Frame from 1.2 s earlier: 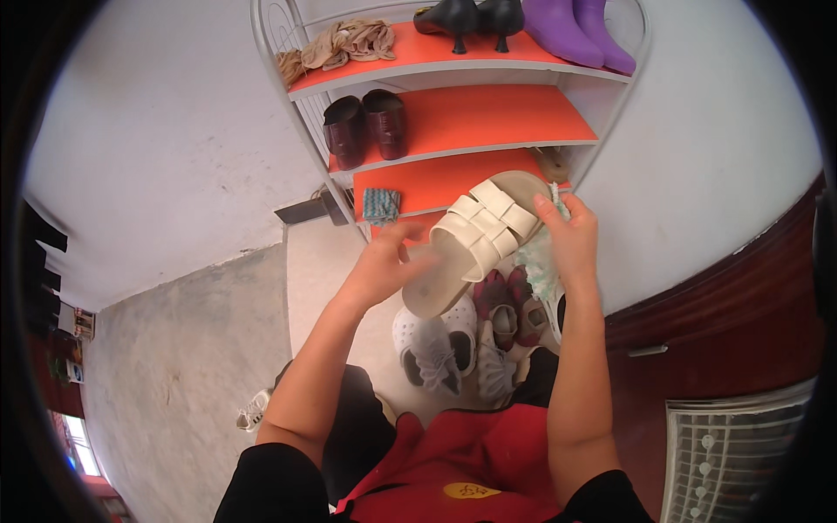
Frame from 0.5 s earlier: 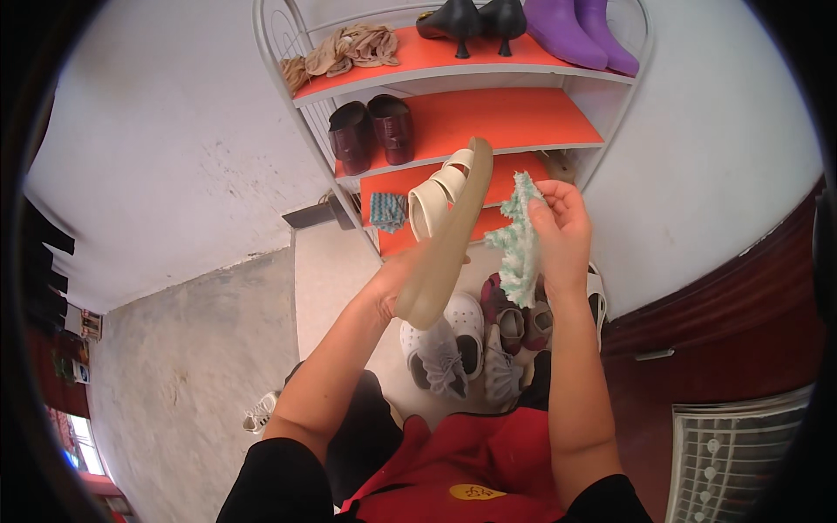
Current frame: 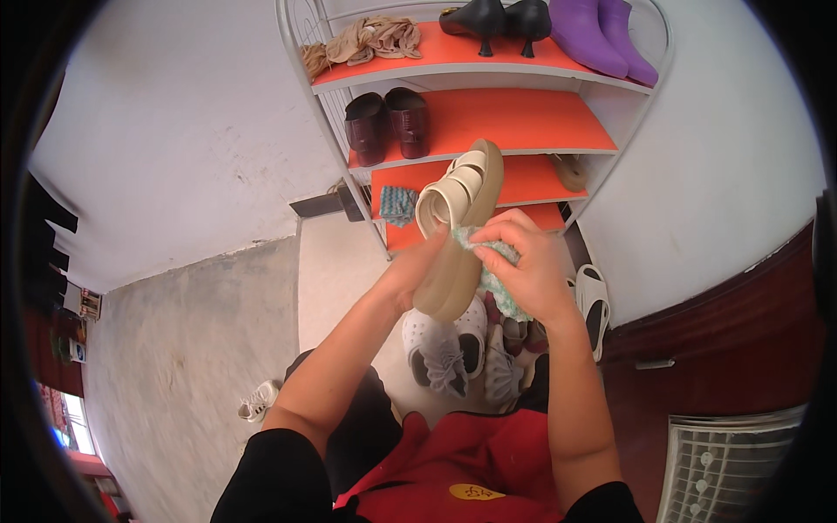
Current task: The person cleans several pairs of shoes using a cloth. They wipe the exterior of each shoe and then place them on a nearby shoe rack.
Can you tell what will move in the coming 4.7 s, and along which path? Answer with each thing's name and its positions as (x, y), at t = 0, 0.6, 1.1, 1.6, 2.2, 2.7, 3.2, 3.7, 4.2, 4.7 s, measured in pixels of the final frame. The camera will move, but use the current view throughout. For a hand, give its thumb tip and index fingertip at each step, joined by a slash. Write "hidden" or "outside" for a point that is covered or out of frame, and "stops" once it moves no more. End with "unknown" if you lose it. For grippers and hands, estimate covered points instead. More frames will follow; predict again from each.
cream woven slide sandal: (459, 222) (464, 204) (405, 175) (416, 179) (428, 174) (418, 186) (507, 146) (502, 163) (519, 237) (530, 177)
green and white cleaning cloth: (497, 268) (461, 241) (490, 287) (488, 274) (514, 303) (509, 296) (506, 309) (550, 289) (659, 261) (661, 261)
left hand: (444, 225)/(463, 239) (449, 232)/(449, 231) (396, 189)/(409, 193) (407, 191)/(428, 184) (432, 199)/(441, 181) (415, 188)/(444, 172) (464, 203)/(465, 184) (476, 234)/(475, 231) (499, 248)/(497, 258) (529, 177)/(523, 185)
right hand: (484, 251)/(484, 240) (476, 254)/(470, 232) (505, 274)/(496, 267) (501, 266)/(505, 248) (493, 260)/(521, 238) (485, 269)/(518, 237) (518, 243)/(495, 239) (544, 236)/(546, 240) (703, 224)/(681, 217) (705, 230)/(687, 217)

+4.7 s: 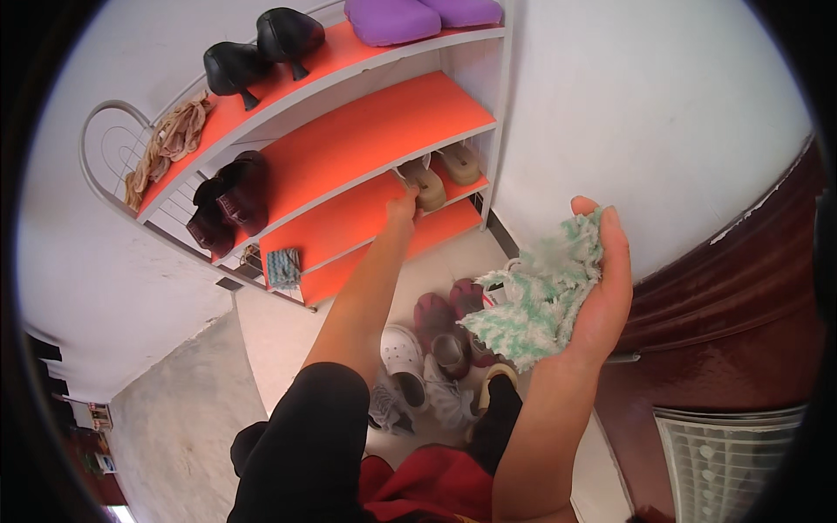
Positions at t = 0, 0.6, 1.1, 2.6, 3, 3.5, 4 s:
green and white cleaning cloth: (539, 293) (599, 299) (579, 277) (439, 434) (372, 407) (336, 399) (353, 393)
light grey sneaker: (387, 403) (387, 403) (387, 403) (370, 288) (339, 286) (319, 304) (339, 309)
left hand: (414, 185)/(413, 195) (413, 224)/(419, 228) (405, 404)/(414, 405) (345, 404)/(355, 358) (344, 345)/(336, 307) (318, 318)/(327, 302) (306, 332)/(324, 322)
right hand: (615, 217)/(577, 205) (631, 228)/(634, 199) (619, 213)/(606, 200) (381, 388)/(340, 327) (303, 347)/(308, 308) (273, 342)/(289, 320) (301, 324)/(311, 310)

